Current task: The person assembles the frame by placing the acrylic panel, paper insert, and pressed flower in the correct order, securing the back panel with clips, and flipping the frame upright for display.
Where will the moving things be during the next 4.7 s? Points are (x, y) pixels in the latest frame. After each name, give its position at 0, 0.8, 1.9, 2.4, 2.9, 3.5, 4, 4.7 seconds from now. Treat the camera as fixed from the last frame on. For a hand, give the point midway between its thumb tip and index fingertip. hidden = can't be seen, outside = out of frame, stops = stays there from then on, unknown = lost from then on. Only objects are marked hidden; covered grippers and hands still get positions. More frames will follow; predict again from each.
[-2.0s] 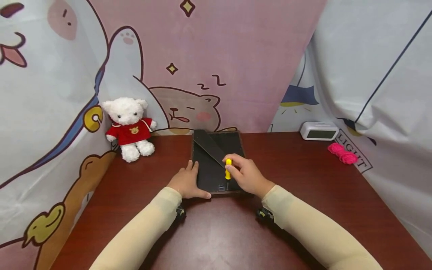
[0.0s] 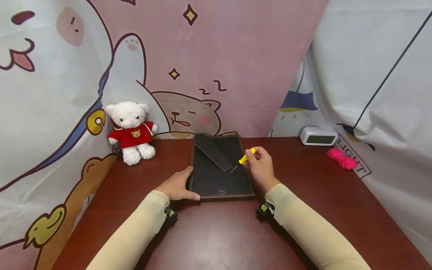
yellow-handled screwdriver: (244, 159) (214, 173) (214, 174) (214, 176) (214, 178) (213, 177) (212, 176) (211, 173)
right hand: (251, 152) (223, 171) (223, 173) (223, 175) (223, 178) (221, 179) (220, 177) (219, 169)

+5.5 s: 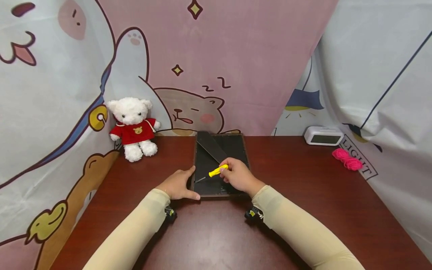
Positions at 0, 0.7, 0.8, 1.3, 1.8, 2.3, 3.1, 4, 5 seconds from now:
yellow-handled screwdriver: (215, 173) (213, 172) (213, 172) (211, 170) (208, 169) (214, 172) (210, 170) (211, 171) (202, 169)
right hand: (224, 170) (221, 170) (221, 169) (218, 167) (214, 166) (219, 172) (214, 172) (214, 172) (203, 169)

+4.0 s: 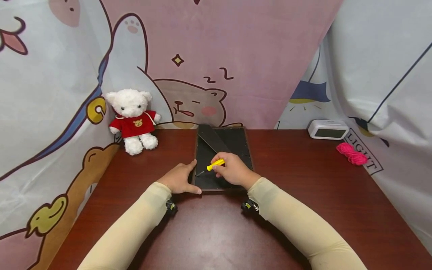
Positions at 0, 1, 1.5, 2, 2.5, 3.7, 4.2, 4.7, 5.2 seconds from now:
yellow-handled screwdriver: (213, 166) (203, 165) (197, 164) (199, 165) (211, 157) (249, 149) (249, 152) (248, 154) (253, 164)
picture frame with black backing: (223, 158) (223, 158) (223, 158) (223, 158) (223, 158) (223, 158) (223, 158) (226, 163) (230, 172)
left hand: (204, 176) (204, 175) (205, 176) (204, 175) (203, 175) (203, 175) (203, 176) (206, 183) (208, 191)
right hand: (216, 167) (205, 165) (199, 165) (200, 166) (214, 157) (254, 148) (254, 150) (253, 152) (259, 162)

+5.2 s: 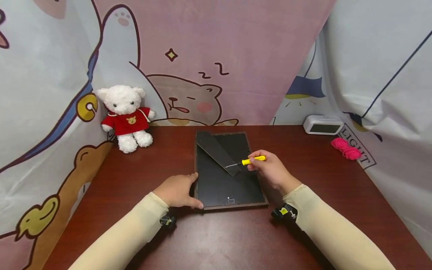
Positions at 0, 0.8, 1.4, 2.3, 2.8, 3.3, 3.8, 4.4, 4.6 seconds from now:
yellow-handled screwdriver: (249, 160) (229, 146) (213, 142) (213, 143) (209, 144) (212, 143) stops
right hand: (255, 158) (234, 145) (217, 142) (218, 141) (215, 142) (218, 142) stops

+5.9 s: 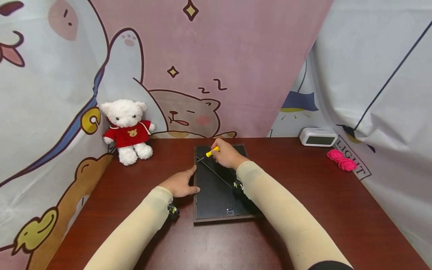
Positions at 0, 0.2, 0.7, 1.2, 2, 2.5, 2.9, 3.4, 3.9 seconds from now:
yellow-handled screwdriver: (211, 153) (208, 153) (205, 152) (200, 152) (198, 152) (206, 146) (206, 151) stops
right hand: (216, 152) (214, 150) (209, 150) (204, 150) (201, 150) (209, 143) (210, 148) stops

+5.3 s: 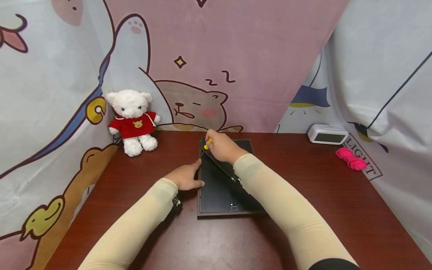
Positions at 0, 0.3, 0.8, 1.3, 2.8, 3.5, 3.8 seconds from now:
yellow-handled screwdriver: (207, 146) (217, 136) (245, 134) (248, 143) (253, 157) (265, 160) (267, 159)
left hand: (207, 171) (207, 171) (207, 171) (207, 171) (207, 181) (211, 180) (213, 182)
right hand: (211, 142) (223, 134) (251, 134) (254, 142) (261, 157) (273, 159) (275, 158)

